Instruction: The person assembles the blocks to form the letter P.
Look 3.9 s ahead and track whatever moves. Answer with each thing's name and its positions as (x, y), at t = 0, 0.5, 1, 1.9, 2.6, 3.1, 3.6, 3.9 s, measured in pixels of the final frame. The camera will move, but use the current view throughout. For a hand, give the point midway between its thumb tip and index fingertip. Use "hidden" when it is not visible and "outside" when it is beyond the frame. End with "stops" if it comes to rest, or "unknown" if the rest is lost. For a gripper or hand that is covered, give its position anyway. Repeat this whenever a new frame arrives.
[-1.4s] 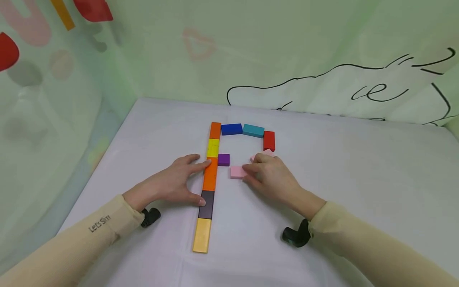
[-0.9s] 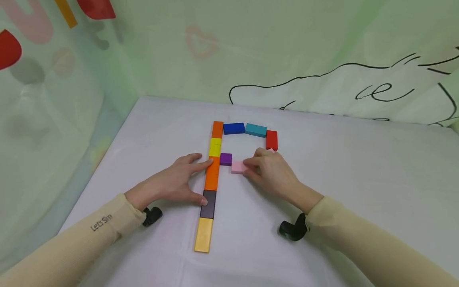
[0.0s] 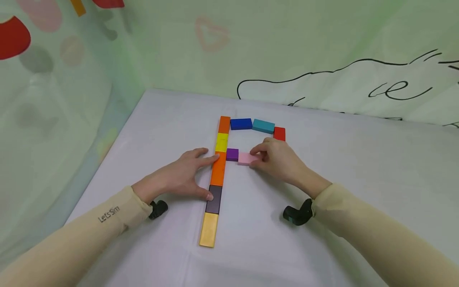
right hand: (261, 160) (262, 158) (289, 156) (288, 157) (288, 157) (288, 157) (289, 157) (298, 157)

